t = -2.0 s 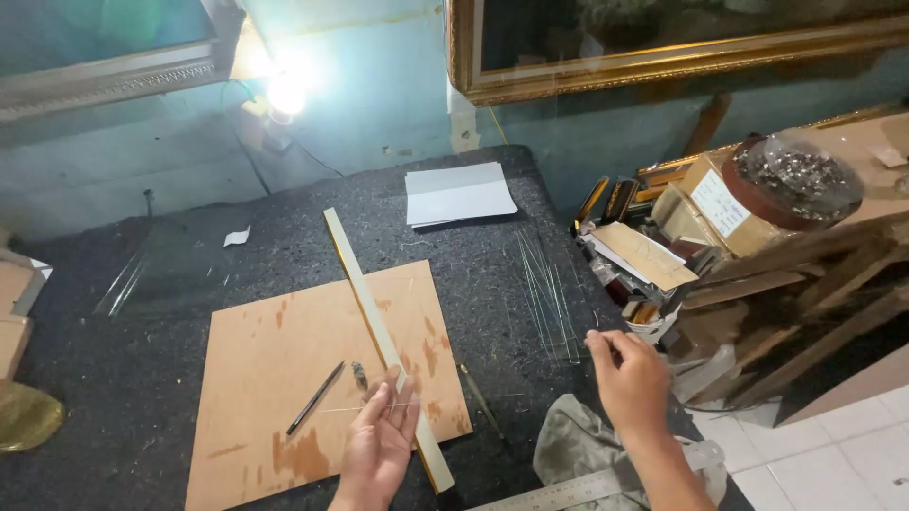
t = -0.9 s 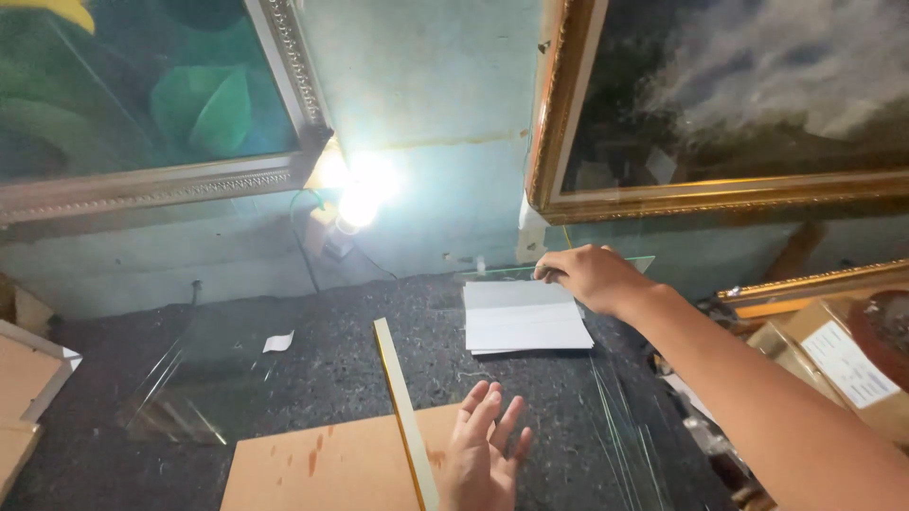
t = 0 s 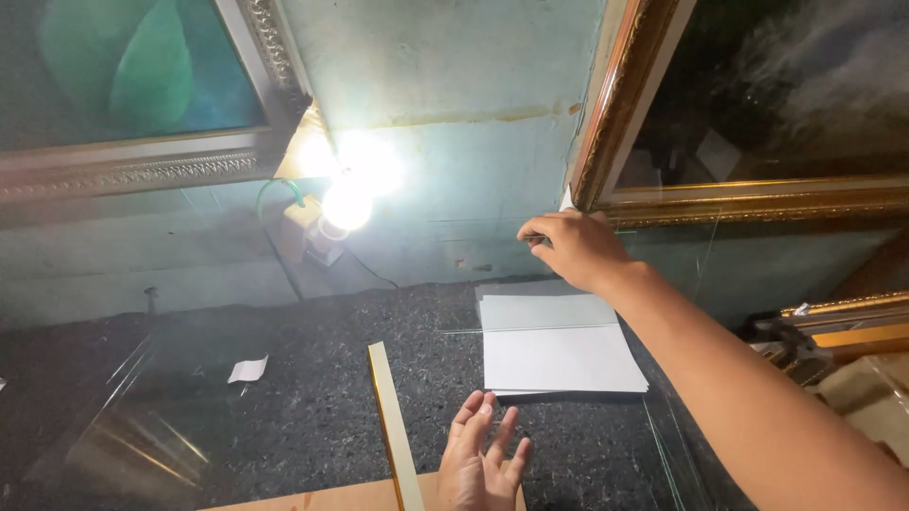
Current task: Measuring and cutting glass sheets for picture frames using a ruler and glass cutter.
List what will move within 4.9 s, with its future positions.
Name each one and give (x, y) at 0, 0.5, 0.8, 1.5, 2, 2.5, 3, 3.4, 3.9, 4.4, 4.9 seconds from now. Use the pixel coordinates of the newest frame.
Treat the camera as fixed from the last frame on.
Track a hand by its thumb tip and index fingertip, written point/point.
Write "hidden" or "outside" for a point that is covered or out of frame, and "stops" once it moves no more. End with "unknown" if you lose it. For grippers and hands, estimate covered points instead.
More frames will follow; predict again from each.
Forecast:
clear cut glass sheet: (568, 273) (548, 273) stops
clear glass sheet: (170, 397) (170, 397) (170, 397) (170, 397) (170, 397) (170, 397) (169, 410) (173, 410) (186, 386) (199, 505) outside
left hand: (483, 403)/(479, 395) (436, 462)/(476, 494) outside outside outside outside/(13, 489) outside/(35, 481) (27, 472)/(42, 487) (26, 466)/(49, 440) outside outside
right hand: (536, 245)/(524, 242) (549, 305)/(527, 296) outside outside outside outside/(119, 492) (121, 487)/(165, 469) (98, 492)/(152, 477) (117, 492)/(145, 476) outside outside

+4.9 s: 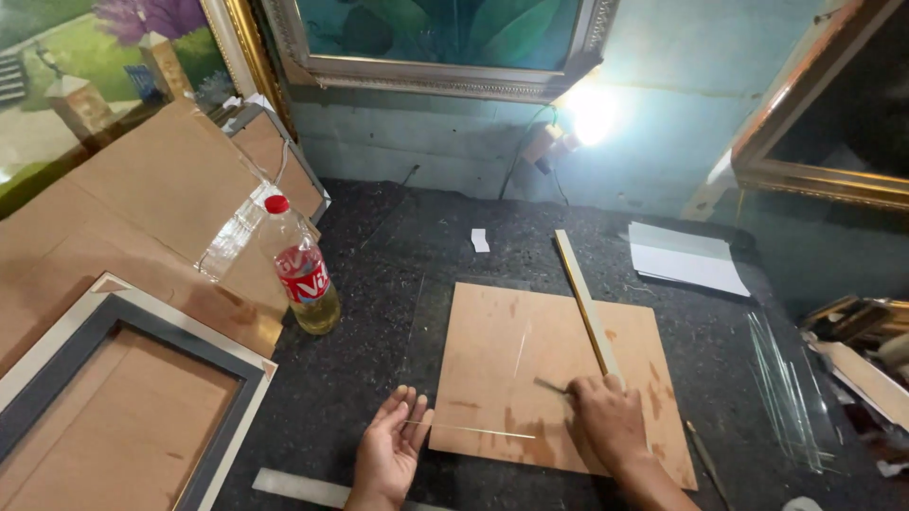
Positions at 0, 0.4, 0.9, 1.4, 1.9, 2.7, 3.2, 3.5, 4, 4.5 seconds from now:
clear glass sheet: (479, 352) (516, 356) (515, 368) stops
black pen: (557, 389) (665, 419) (672, 416) (674, 426) stops
long steel ruler: (433, 508) (433, 508) (433, 508) outside (669, 503) (787, 496) (790, 495) (794, 501) (785, 497) (784, 488)
left hand: (404, 408)/(404, 389) (458, 403)/(453, 391) (445, 400)/(416, 376) (526, 475)/(507, 419) (511, 436)/(497, 417) (486, 432)/(442, 424) (479, 432)/(430, 415) (475, 428)/(432, 414) (491, 424)/(439, 426) (494, 423)/(441, 424)
right hand: (571, 404)/(573, 396) (670, 432)/(674, 424) (644, 452)/(650, 429) outside (641, 473)/(633, 473) (742, 456)/(767, 488) (737, 459)/(764, 488) (743, 464)/(769, 494) (731, 460)/(755, 484) (736, 452)/(759, 479)

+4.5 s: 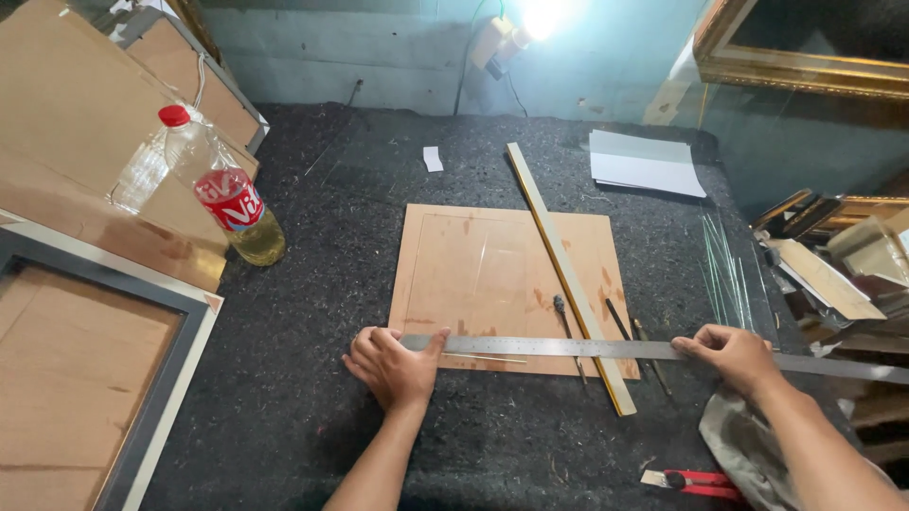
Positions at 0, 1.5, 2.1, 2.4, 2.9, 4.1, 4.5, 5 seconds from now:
black pen: (619, 322) (619, 322) (614, 285) (548, 311) stops
right hand: (675, 338)/(694, 360) (662, 324)/(673, 330) (603, 283)/(607, 283) (534, 318)/(526, 296) (531, 312)/(532, 320) (526, 315)/(529, 328) stops

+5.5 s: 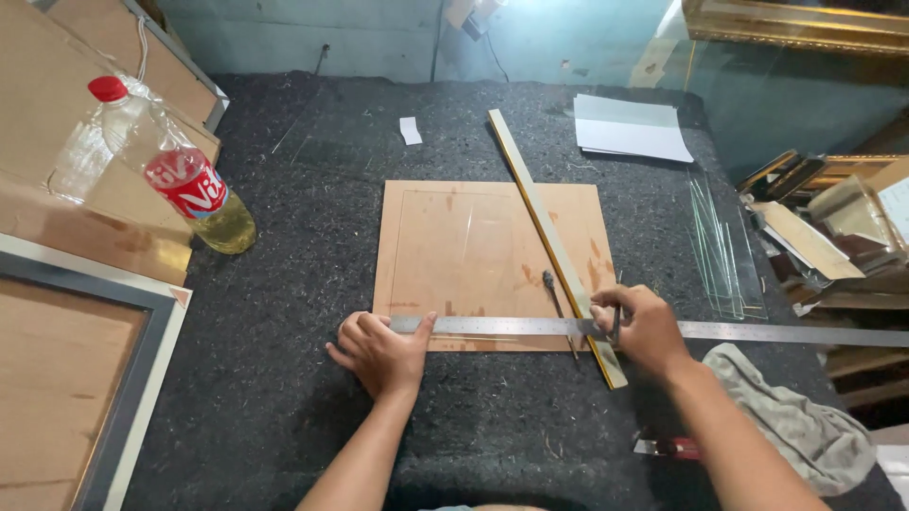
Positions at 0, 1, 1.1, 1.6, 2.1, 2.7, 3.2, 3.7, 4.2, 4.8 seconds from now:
black pen: (616, 324) (538, 298) (538, 297) (536, 296) (537, 299) (540, 291) (541, 298) (539, 301) (538, 300) (552, 306)
right hand: (593, 311)/(595, 301) (515, 299)/(516, 308) (513, 299)/(517, 309) (514, 298)/(517, 306) (512, 301)/(515, 311) (519, 294)/(523, 307) (514, 302)/(519, 309) (516, 301)/(519, 307) (516, 303)/(520, 310) (526, 309)/(526, 301)

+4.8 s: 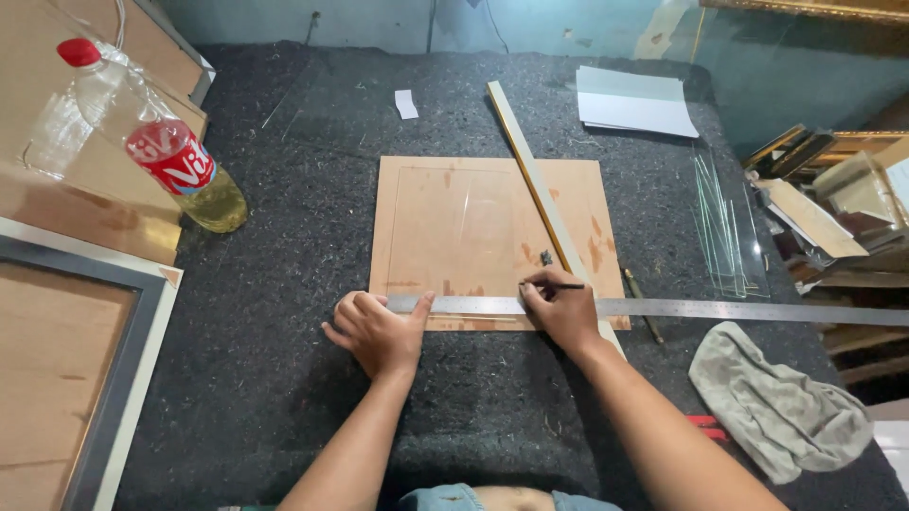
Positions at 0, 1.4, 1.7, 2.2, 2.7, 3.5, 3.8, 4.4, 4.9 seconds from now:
black pen: (551, 285) (546, 265) (552, 268) (542, 276) (543, 276) (587, 271) (627, 321) (644, 234) (612, 173)
long steel ruler: (690, 308) (691, 309) (691, 310) (690, 309) (692, 309) (695, 310) (692, 311) (681, 240) (660, 166)
left hand: (430, 299)/(380, 305) (430, 299)/(379, 307) (429, 298)/(381, 305) (430, 297)/(380, 304) (427, 298)/(380, 305) (429, 298)/(380, 304) (428, 298)/(380, 302) (405, 208)/(381, 220) (414, 185)/(386, 187)
right hand: (524, 289)/(525, 281) (523, 265)/(531, 272) (526, 271)/(528, 273) (516, 281)/(524, 285) (516, 281)/(521, 282) (569, 262)/(562, 258) (601, 319)/(601, 296) (614, 223)/(611, 232) (586, 162)/(586, 174)

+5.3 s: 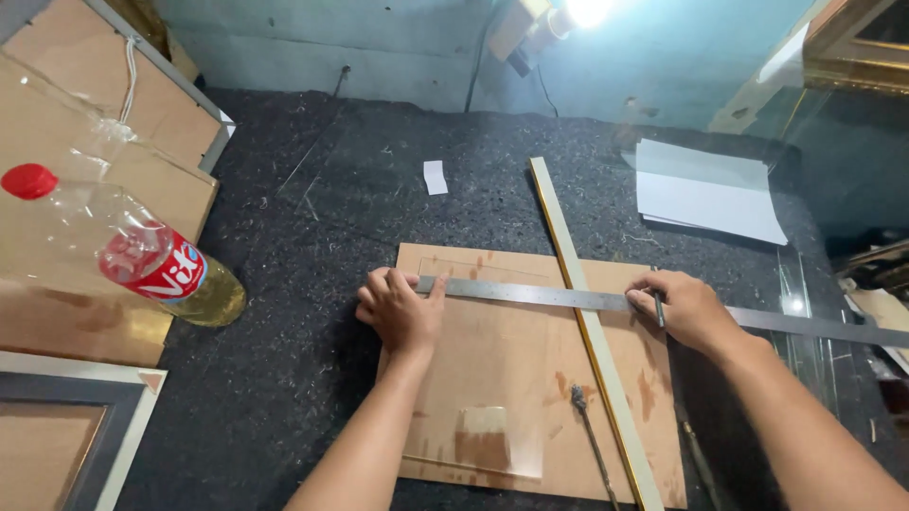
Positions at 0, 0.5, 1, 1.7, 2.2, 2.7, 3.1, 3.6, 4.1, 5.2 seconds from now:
clear glass sheet: (479, 358) (479, 358) (479, 358) (479, 358) (479, 358) (479, 358) (479, 358) (479, 358) (479, 358) (429, 354)
black pen: (659, 308) (608, 270) (580, 266) (575, 269) (575, 269) (614, 258) (659, 326) (617, 507) outside (492, 420)
long steel ruler: (731, 317) (743, 316) (741, 318) (743, 318) (743, 318) (751, 320) (767, 331) (667, 463) outside outside
left hand: (441, 284)/(411, 286) (442, 282)/(411, 287) (445, 280)/(411, 287) (443, 280)/(411, 286) (442, 281)/(411, 286) (443, 280)/(411, 286) (465, 288)/(428, 280) (535, 504)/(522, 444) outside (391, 445)/(366, 382)
right hand: (630, 294)/(629, 294) (581, 255)/(575, 249) (562, 264)/(557, 275) (556, 268)/(555, 275) (557, 269)/(555, 280) (589, 254)/(579, 262) (645, 321)/(638, 302) (587, 491)/(565, 457) outside (488, 417)/(480, 399)

